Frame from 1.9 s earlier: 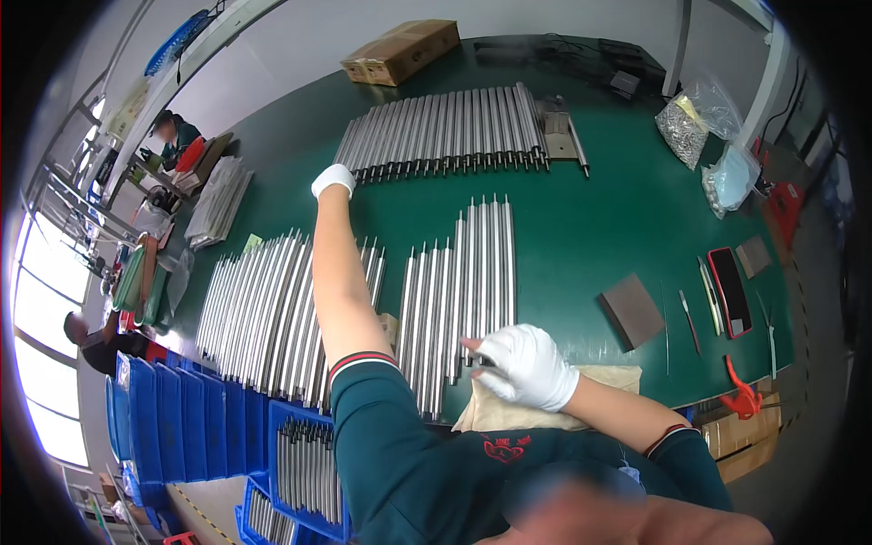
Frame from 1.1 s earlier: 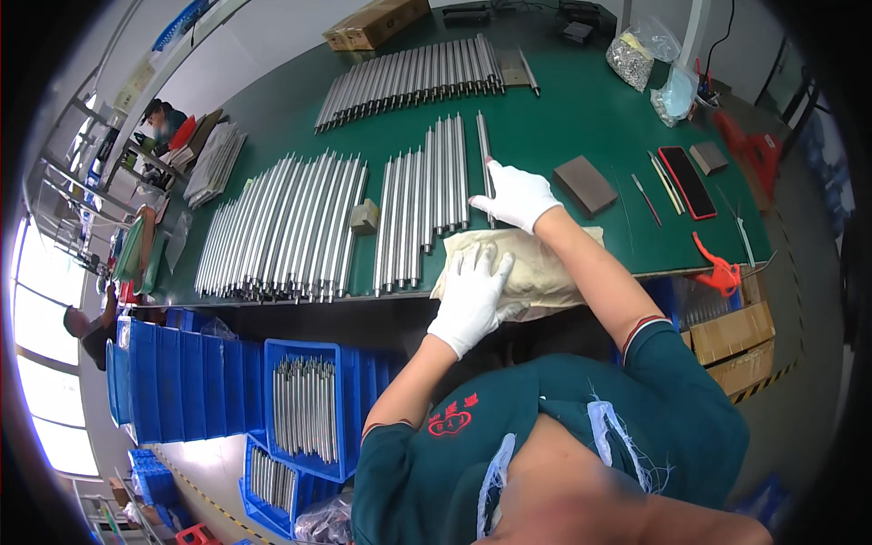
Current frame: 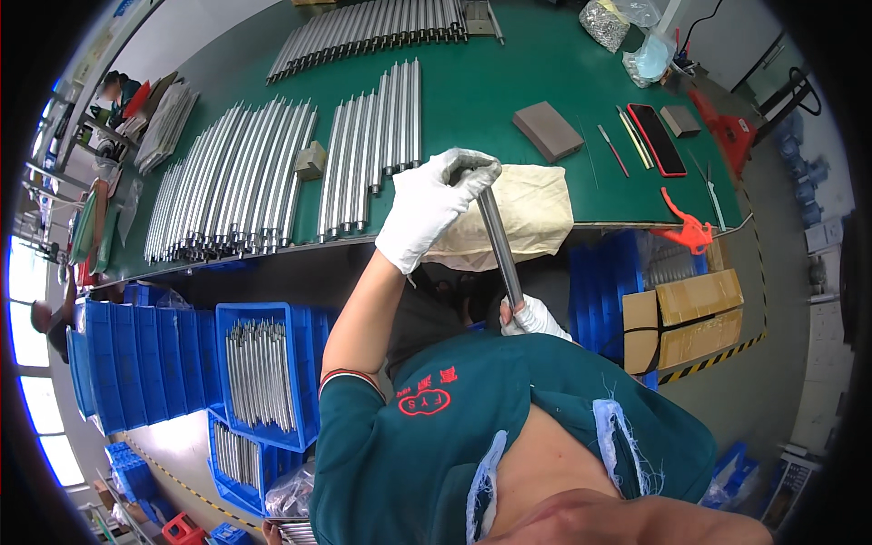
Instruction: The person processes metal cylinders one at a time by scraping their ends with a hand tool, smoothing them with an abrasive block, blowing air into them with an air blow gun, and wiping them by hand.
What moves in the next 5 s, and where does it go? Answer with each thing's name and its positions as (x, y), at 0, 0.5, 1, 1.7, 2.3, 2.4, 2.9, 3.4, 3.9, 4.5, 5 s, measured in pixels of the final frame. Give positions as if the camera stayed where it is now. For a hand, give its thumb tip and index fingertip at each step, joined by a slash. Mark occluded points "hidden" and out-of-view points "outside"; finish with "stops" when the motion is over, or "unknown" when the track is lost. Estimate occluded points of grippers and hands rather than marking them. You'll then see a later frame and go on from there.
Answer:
steel cylinder with narrow ends: (496, 238) (495, 249) (499, 256) (499, 257) (500, 257) (500, 258) (500, 259) (501, 257) (431, 272) (408, 303) (401, 312)
left hand: (490, 172)/(487, 161) (461, 171)/(462, 188) (505, 260)/(519, 280) (505, 260)/(517, 279) (507, 259)/(519, 278) (505, 260)/(518, 278) (507, 260)/(518, 279) (511, 251)/(519, 270) (469, 268)/(460, 281) (394, 308)/(390, 286) (354, 274)/(361, 291)
right hand: (517, 303)/(505, 322) (505, 317)/(503, 324) (516, 307)/(496, 317) (524, 306)/(494, 309) (522, 307)/(494, 312) (520, 309)/(493, 313) (521, 305)/(495, 311) (518, 305)/(498, 311) (479, 298)/(470, 278) (430, 312)/(408, 295) (444, 336)/(419, 321)

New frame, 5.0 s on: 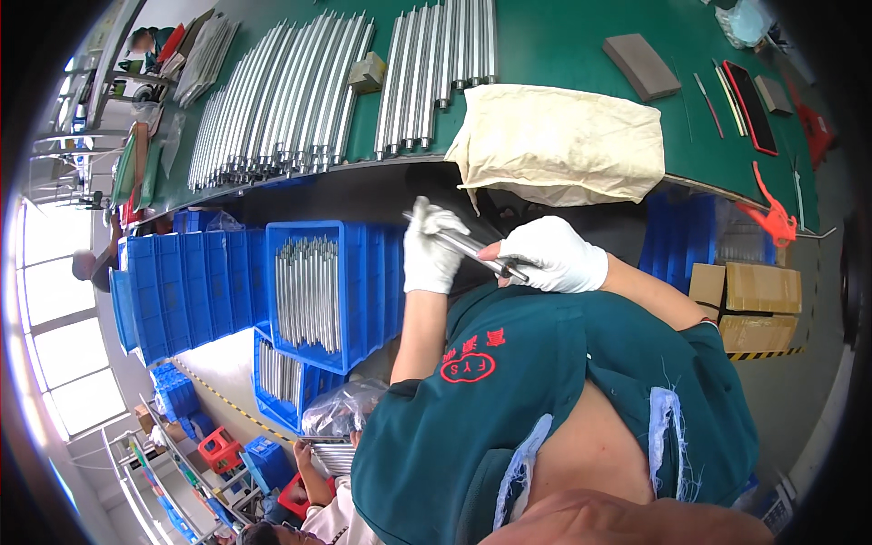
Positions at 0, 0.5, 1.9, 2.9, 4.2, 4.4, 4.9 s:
steel cylinder with narrow ends: (463, 244) (436, 252) (436, 292) (444, 291) (462, 255) (457, 253) (439, 246)
red air blow gun: (775, 222) (775, 222) (775, 222) (775, 222) (777, 223) (794, 260) (557, 263)
left hand: (414, 196)/(420, 215) (443, 245)/(437, 245) (462, 289)/(442, 285) (468, 298)/(452, 292) (477, 241)/(460, 259) (471, 240)/(455, 257) (476, 236)/(453, 251)
right hand: (507, 276)/(483, 256) (472, 271)/(444, 238) (436, 295)/(427, 281) (442, 298)/(437, 279) (763, 216)/(770, 215) (784, 245)/(775, 244) (559, 281)/(555, 256)

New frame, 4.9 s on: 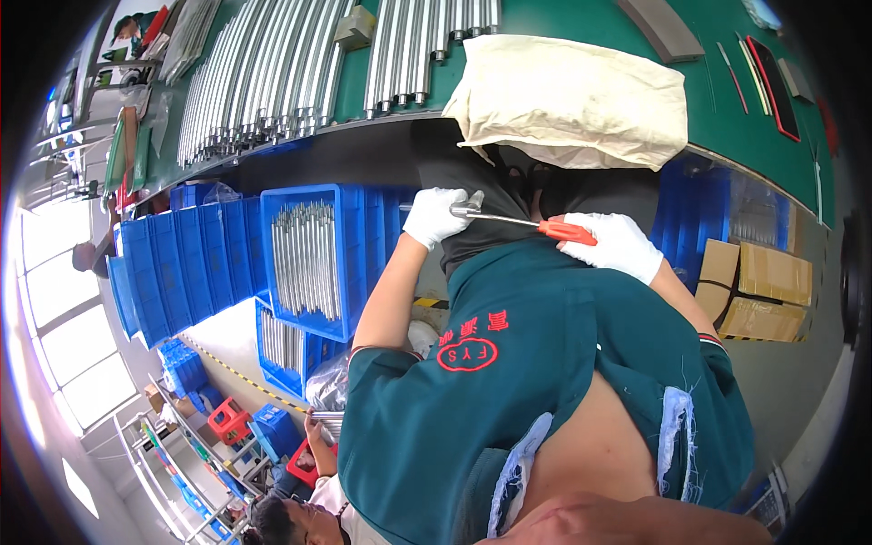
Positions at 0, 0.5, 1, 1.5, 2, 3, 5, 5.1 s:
steel cylinder with narrow ends: (439, 208) (438, 210) (437, 211) (440, 211) (444, 211) (441, 243) (450, 255) (453, 256)
red air blow gun: (565, 232) (570, 227) (571, 232) (662, 206) (790, 215) (785, 202) stops
left hand: (478, 197)/(454, 214) (473, 201)/(453, 214) (471, 201)/(451, 215) (470, 197)/(454, 212) (473, 199)/(455, 211) (473, 238)/(458, 238) (472, 264)/(470, 254) (471, 266)/(470, 255)
right hand: (566, 249)/(563, 222) (570, 251)/(574, 229) (571, 248)/(574, 227) (632, 229)/(625, 193) (777, 202)/(782, 199) (448, 248)/(439, 227) (452, 264)/(451, 242) (453, 263)/(452, 241)

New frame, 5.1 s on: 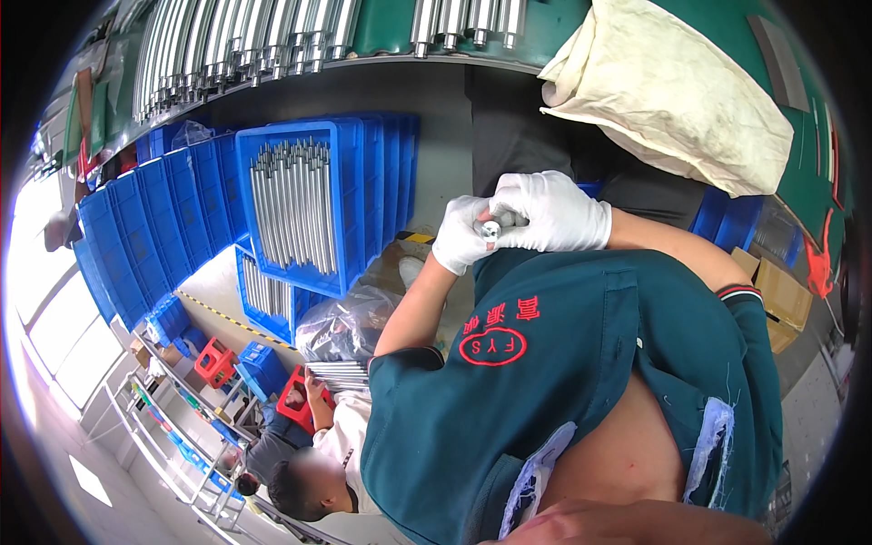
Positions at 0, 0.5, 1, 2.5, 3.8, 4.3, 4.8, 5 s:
steel cylinder with narrow ends: (490, 229) (490, 233) (653, 134) hidden hidden hidden hidden hidden
left hand: (509, 241)/(504, 223) (504, 216)/(496, 219) (670, 228)/(633, 86) unknown
right hand: (498, 245)/(496, 215) (523, 246)/(509, 185) (598, 222)/(580, 201) (581, 53)/(572, 6) (583, 57)/(580, 26) outside outside outside

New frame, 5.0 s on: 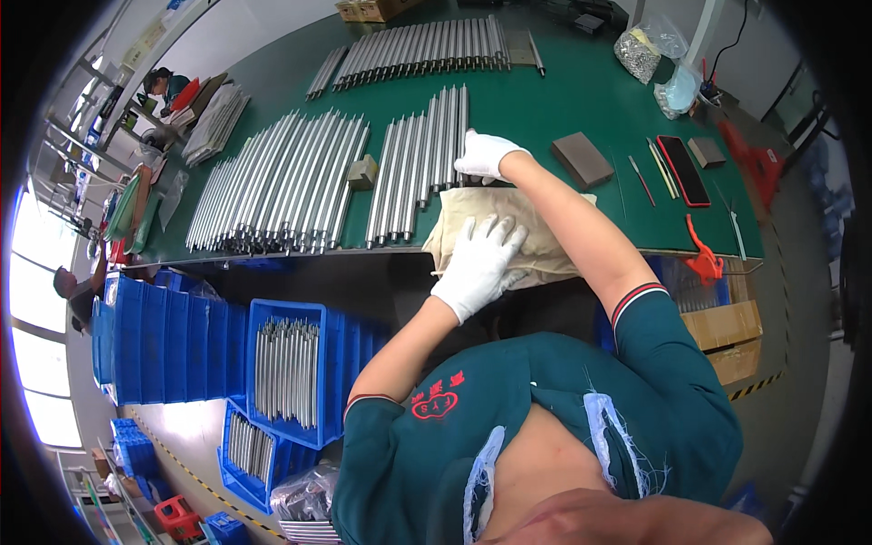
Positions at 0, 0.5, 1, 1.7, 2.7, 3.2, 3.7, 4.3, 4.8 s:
steel cylinder with narrow ends: (462, 134) (482, 125) (565, 204) (523, 266) (529, 265) (532, 266) (539, 261) (536, 300) (552, 307)
left hand: (518, 270)/(524, 227) (525, 265)/(540, 229) (525, 262)/(529, 221) (478, 166)/(478, 190) (534, 278)/(546, 292) (536, 280)/(547, 292) (548, 289)/(549, 290) (550, 300)/(558, 291) (555, 331)/(545, 310)
right hand: (465, 162)/(476, 140) (477, 128)/(482, 135) (570, 266)/(560, 291) (524, 329)/(530, 341) (547, 310)/(523, 327) (545, 311)/(523, 326) (538, 310)/(526, 319) (511, 307)/(506, 295) (495, 322)/(489, 306)

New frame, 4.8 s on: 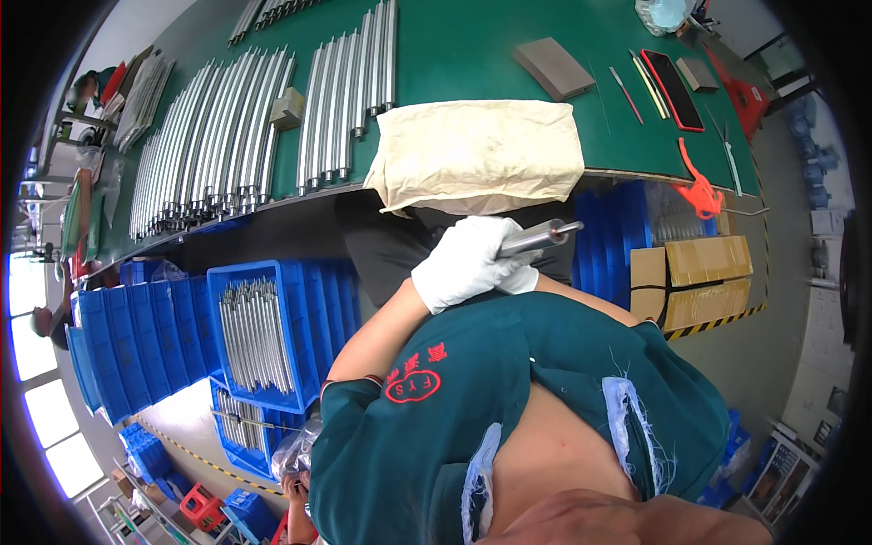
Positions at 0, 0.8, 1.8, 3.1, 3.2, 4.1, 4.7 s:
steel cylinder with narrow ends: (525, 241) (465, 222) (494, 208) (494, 204) (495, 202) (505, 203) (506, 206)
gray-brown abrasive block: (553, 68) (553, 68) (553, 68) (508, 90) (499, 89) (542, 54) (538, 63)
left hand: (530, 270)/(516, 244) (396, 169)/(391, 164) (490, 203)/(512, 221) (498, 203)/(512, 226) (499, 202)/(513, 225) (527, 204)/(525, 214) (521, 206)/(525, 217)
right hand: (460, 258)/(452, 239) (487, 282)/(498, 286) (508, 257)/(486, 261) (543, 119)/(503, 90) (532, 119)/(491, 92) (580, 93)/(553, 58) (511, 268)/(499, 261)

